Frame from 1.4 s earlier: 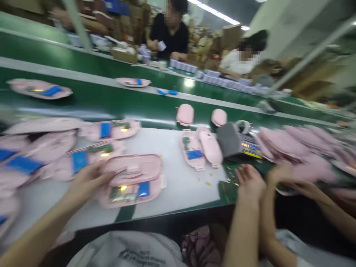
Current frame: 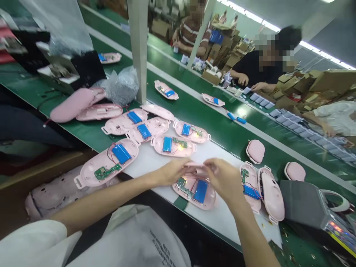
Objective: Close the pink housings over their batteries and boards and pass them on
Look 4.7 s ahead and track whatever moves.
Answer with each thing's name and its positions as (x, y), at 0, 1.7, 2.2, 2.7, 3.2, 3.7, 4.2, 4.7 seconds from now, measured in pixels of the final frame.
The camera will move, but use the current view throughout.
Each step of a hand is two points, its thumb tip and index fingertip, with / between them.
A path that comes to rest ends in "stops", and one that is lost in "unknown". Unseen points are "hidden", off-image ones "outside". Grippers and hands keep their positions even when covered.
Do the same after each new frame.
pink housing lid: (196, 171) (240, 137) stops
pink housing base with battery and board: (166, 90) hidden (192, 177) (199, 189) (187, 199) (188, 206) (189, 201) (191, 195)
pink housing lid: hidden hidden hidden outside (211, 196) (210, 193) hidden hidden

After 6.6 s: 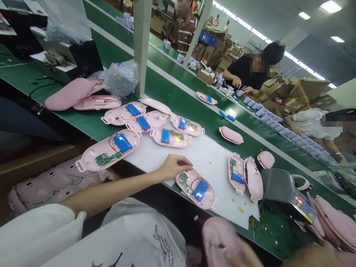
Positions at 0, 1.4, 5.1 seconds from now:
pink housing base with battery and board: (196, 188) (191, 181) (191, 181)
pink housing lid: (222, 243) (202, 166) (197, 160)
left hand: (193, 167)/(192, 167) (195, 164)/(193, 164) (197, 153)/(187, 151)
right hand: (224, 243)/(216, 226) (205, 159)/(203, 160) (293, 210)/(289, 215)

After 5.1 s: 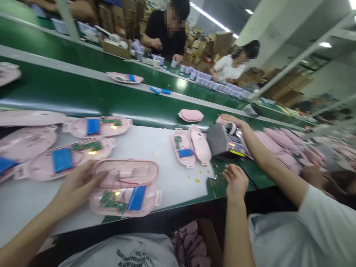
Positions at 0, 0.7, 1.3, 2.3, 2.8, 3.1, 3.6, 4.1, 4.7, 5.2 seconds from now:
pink housing base with battery and board: (125, 200) (125, 200) (125, 200) (148, 138) (156, 117) stops
pink housing lid: (126, 173) (107, 177) (103, 191) (145, 129) (155, 113) stops
pink housing base with battery and board: (98, 126) (98, 126) (98, 126) (98, 126) (120, 101) (141, 177) (137, 187) stops
pink housing lid: hidden hidden hidden hidden hidden hidden (138, 184) (154, 177) (157, 176) (139, 173)
pink housing base with battery and board: outside outside outside outside outside outside outside (40, 194) (48, 190) (48, 190)
left hand: (115, 167)/(110, 167) (106, 174)/(114, 168) (107, 187)/(118, 181) unknown
right hand: (234, 164)/(234, 167) (110, 169)/(117, 172) (119, 179)/(114, 180) unknown

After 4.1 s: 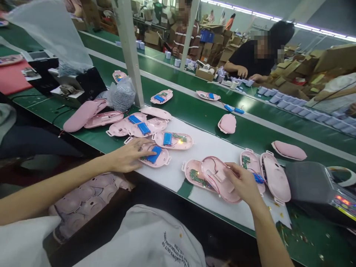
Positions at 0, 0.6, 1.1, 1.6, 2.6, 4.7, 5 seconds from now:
pink housing lid: (220, 178) (219, 179) (209, 168) (215, 167) (212, 162) (198, 160) (196, 160)
left hand: (147, 161)/(158, 155) (180, 165)/(178, 173) (200, 169)/(199, 171) (203, 164)/(204, 167) (202, 159)/(198, 147) (199, 155)/(200, 151) (198, 154)/(197, 149)
right hand: (224, 168)/(221, 167) (227, 169)/(222, 167) (213, 165)/(213, 165) (223, 156)/(223, 160) (211, 153)/(213, 155) (354, 220)/(342, 222) (314, 232)/(309, 227)

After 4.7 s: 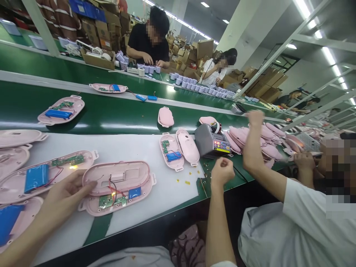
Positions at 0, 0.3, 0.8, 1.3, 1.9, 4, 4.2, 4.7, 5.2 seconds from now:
pink housing lid: (117, 177) (116, 177) (115, 177) (108, 180) (98, 185) (139, 123) stops
pink housing base with battery and board: (61, 110) (61, 110) (61, 110) (61, 110) (61, 110) (96, 114) (103, 128) (130, 186) (138, 192)
right hand: (221, 158)/(219, 162) (211, 178)/(209, 176) (225, 158)/(219, 164) (199, 163)/(201, 166) (97, 178)/(100, 180) unknown

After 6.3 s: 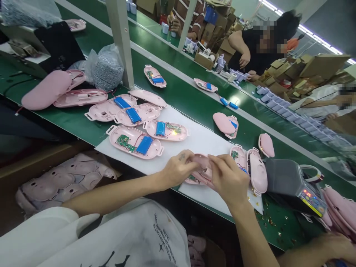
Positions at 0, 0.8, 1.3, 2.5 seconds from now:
pink housing lid: (204, 168) (202, 162) (203, 162) (197, 161)
left hand: (198, 166)/(198, 168) (200, 160)/(194, 155) (199, 159)/(193, 153) (193, 159)/(192, 156)
right hand: (215, 162)/(207, 158) (227, 162)/(225, 159) (316, 206)/(301, 210) (194, 154)/(198, 157)

